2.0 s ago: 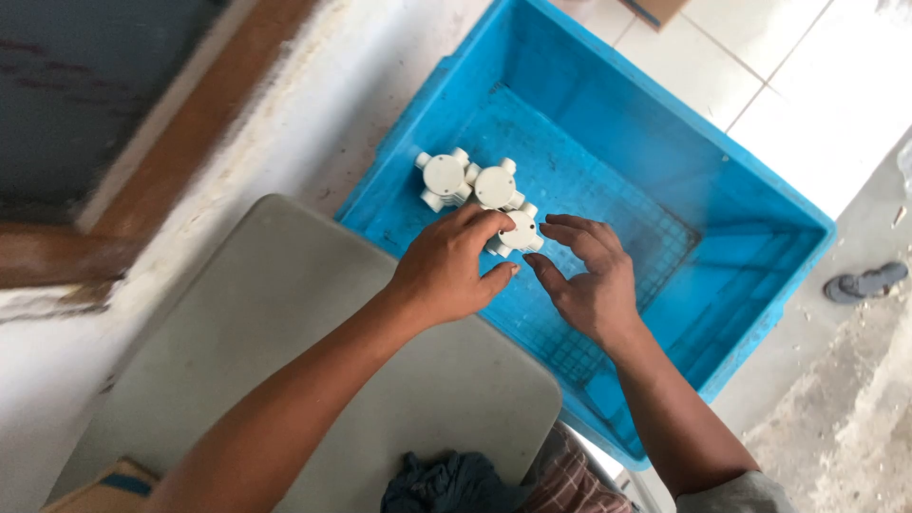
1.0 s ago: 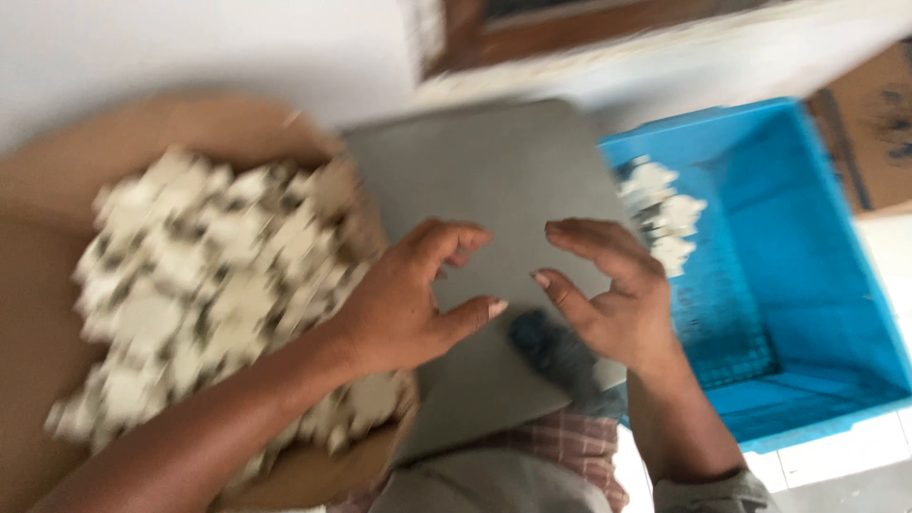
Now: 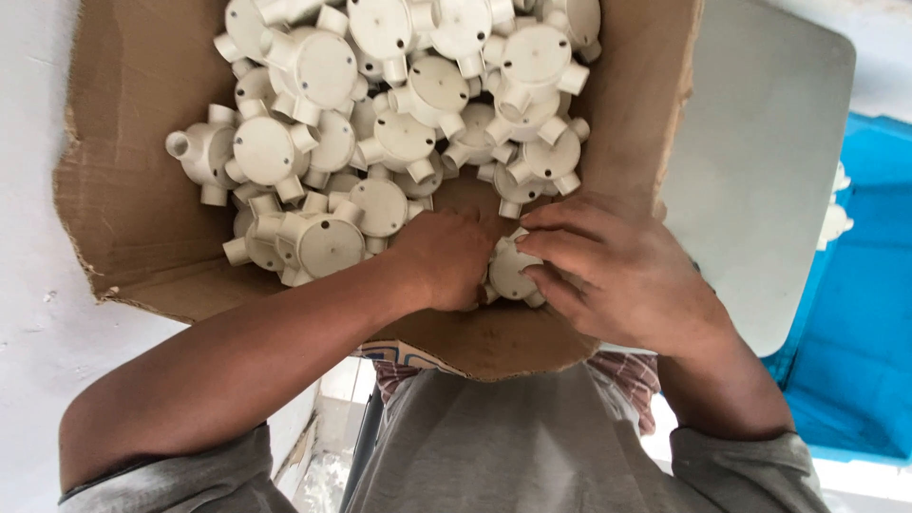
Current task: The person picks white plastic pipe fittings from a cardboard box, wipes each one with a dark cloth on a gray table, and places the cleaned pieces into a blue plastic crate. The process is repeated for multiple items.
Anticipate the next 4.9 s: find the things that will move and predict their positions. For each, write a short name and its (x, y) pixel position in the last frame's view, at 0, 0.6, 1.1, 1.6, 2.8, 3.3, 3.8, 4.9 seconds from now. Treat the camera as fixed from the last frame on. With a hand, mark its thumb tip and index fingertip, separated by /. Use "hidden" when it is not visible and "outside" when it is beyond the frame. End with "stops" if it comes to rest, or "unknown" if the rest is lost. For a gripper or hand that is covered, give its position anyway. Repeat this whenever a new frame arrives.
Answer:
white plastic four-way pipe fitting: (481, 276) (485, 274) (488, 284) (709, 326) (668, 264) stops
dark blue cloth: (694, 299) (694, 299) (694, 299) hidden (724, 291) (668, 267) (661, 275) (667, 285)
left hand: (486, 298)/(484, 238) (470, 265)/(466, 236) (482, 238)/(471, 229) (691, 485)/(718, 395) (662, 311)/(674, 234) (653, 302)/(670, 237) (653, 301)/(671, 236) (649, 291)/(668, 242)
right hand: (526, 262)/(521, 245) (519, 305)/(520, 255) (509, 307)/(517, 268) (730, 361)/(793, 307) (732, 296)/(776, 271) (681, 274)/(686, 257) (684, 283)/(684, 271) (684, 289)/(688, 273)

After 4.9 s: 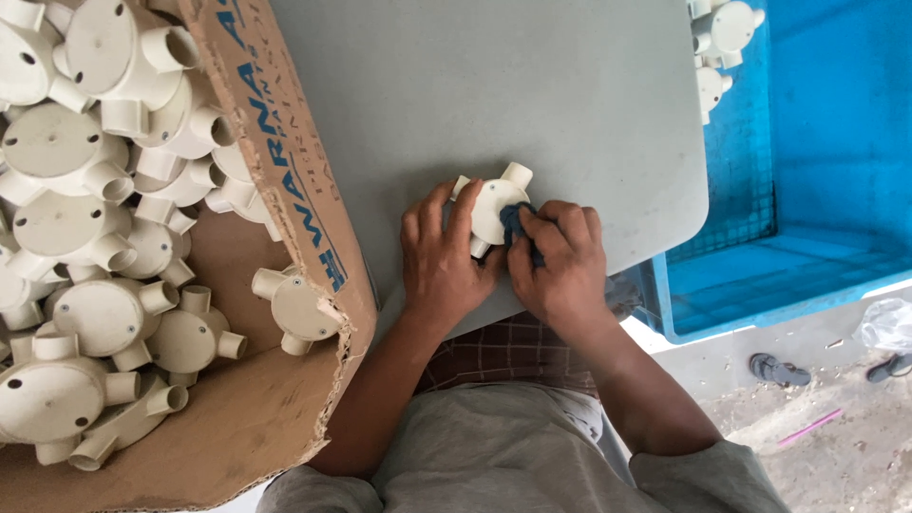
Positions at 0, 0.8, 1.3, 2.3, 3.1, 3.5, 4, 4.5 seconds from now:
dark blue cloth: (519, 227) (501, 224) (510, 228) (515, 190) (509, 203) (512, 207) (504, 182) (509, 201)
left hand: (502, 244)/(477, 184) (512, 255)/(469, 183) (515, 242)/(474, 184) (519, 246)/(475, 183) (516, 245)/(476, 185) (522, 254)/(469, 188) (515, 254)/(466, 185) (523, 249)/(460, 216)
right hand: (525, 230)/(517, 212) (500, 228)/(503, 211) (508, 239)/(509, 221) (509, 192)/(515, 177) (503, 205)/(511, 195) (510, 214)/(516, 197) (503, 188)/(506, 175) (507, 206)/(511, 194)

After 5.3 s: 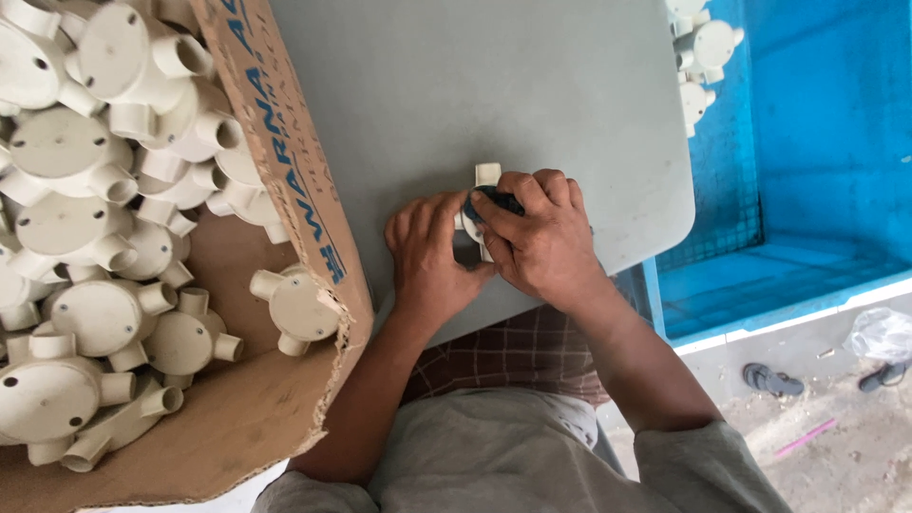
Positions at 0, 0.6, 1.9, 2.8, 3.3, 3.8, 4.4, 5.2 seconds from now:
dark blue cloth: (493, 202) (520, 209) (497, 238) (514, 232) (516, 242) (530, 215) (513, 208) (485, 243)
left hand: (494, 260)/(467, 191) (498, 259)/(468, 192) (500, 265)/(467, 192) (507, 262)/(457, 196) (495, 254)/(489, 196) (496, 248)/(479, 209) (499, 248)/(461, 244) (493, 254)/(471, 189)
right hand: (484, 219)/(472, 199) (521, 217)/(513, 201) (502, 253)/(492, 232) (520, 245)/(512, 234) (517, 253)/(518, 233) (531, 217)/(534, 204) (516, 218)/(514, 195) (490, 254)/(485, 242)

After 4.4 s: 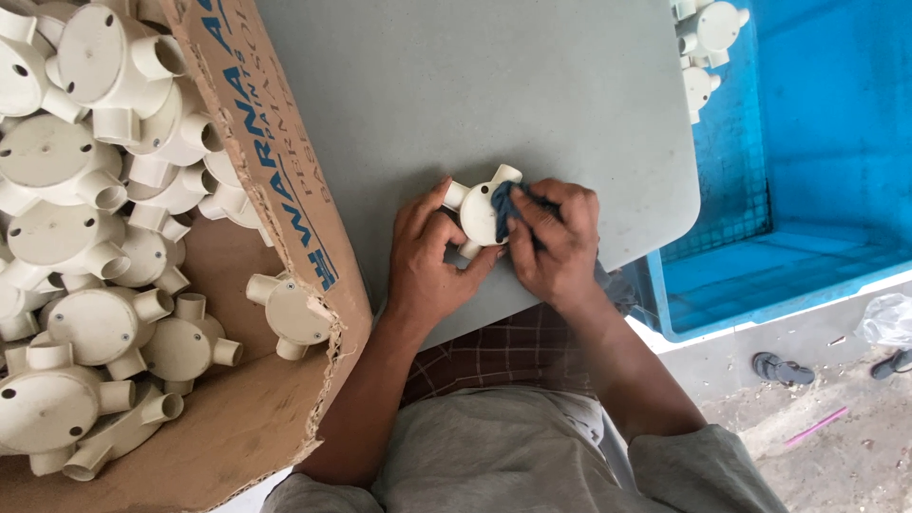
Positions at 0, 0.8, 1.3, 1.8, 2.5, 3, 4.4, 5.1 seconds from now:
dark blue cloth: (510, 205) (483, 242) (498, 204) (508, 178) (503, 187) (493, 237) (488, 235) (488, 250)
left hand: (497, 246)/(459, 243) (492, 252)/(467, 186) (506, 239)/(467, 210) (503, 263)/(473, 192) (517, 259)/(464, 190) (496, 236)/(468, 187) (494, 257)/(470, 183) (499, 246)/(460, 181)
right hand: (514, 216)/(511, 192) (488, 252)/(483, 241) (500, 212)/(499, 196) (508, 185)/(515, 172) (508, 192)/(513, 181) (492, 252)/(495, 239) (490, 246)/(488, 237) (495, 258)/(488, 250)

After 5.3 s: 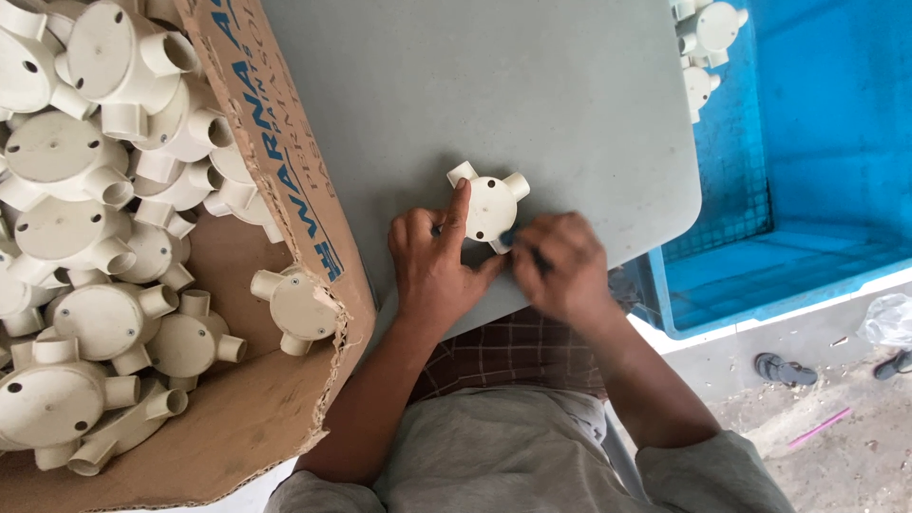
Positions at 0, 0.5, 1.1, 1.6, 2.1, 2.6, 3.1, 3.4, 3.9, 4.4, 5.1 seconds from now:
white plastic four-way pipe fitting: (486, 208) (482, 204) (487, 195) (486, 198) (487, 199) (482, 207) (477, 211) (467, 204) (466, 205) (475, 203) (477, 208)
dark blue cloth: (519, 244) (519, 237) (534, 235) (537, 233) (537, 217) (524, 216) (556, 202) (514, 209) (512, 234) (513, 229) (538, 211)
left hand: (509, 252)/(463, 181) (510, 254)/(460, 180) (487, 229)/(463, 180) (481, 232)/(464, 183) (479, 232)/(466, 181) (509, 256)/(470, 176) (493, 255)/(466, 179) (487, 250)/(465, 181) (493, 241)/(471, 184) (500, 243)/(487, 186) (508, 249)/(490, 198)
right hand: (515, 245)/(512, 235) (520, 226)/(510, 224) (513, 237)/(503, 232) (510, 238)/(508, 235) (523, 229)/(519, 226) (533, 216)/(530, 201) (553, 204)/(557, 193) (515, 214)/(511, 198) (513, 228)/(510, 226) (508, 231)/(510, 227) (517, 218)/(514, 211)

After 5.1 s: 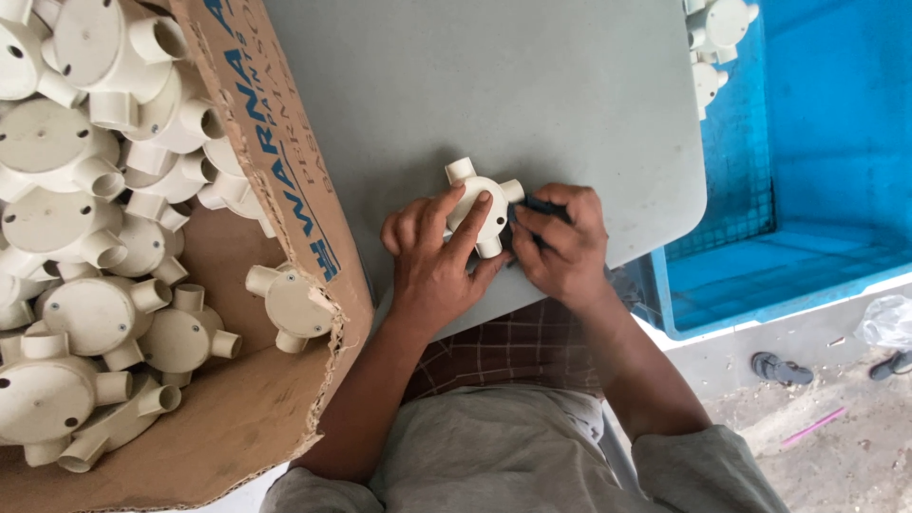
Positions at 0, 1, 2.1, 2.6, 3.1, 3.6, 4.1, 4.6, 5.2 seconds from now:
dark blue cloth: (539, 212) (513, 208) (515, 210) (541, 211) (519, 229) (515, 229) (541, 209) (511, 208) (513, 226)
left hand: (507, 250)/(489, 199) (471, 245)/(490, 200) (500, 240)/(491, 207) (493, 243)/(492, 212) (490, 240)/(497, 216) (503, 242)/(494, 207) (503, 245)/(493, 212) (482, 245)/(484, 226) (496, 242)/(485, 225)
right hand: (517, 218)/(514, 212) (513, 219)/(511, 209) (514, 218)/(514, 214) (533, 216)/(532, 208) (515, 227)/(511, 221) (509, 227)/(504, 225) (532, 202)/(532, 199) (511, 219)/(507, 206) (514, 224)/(501, 222)

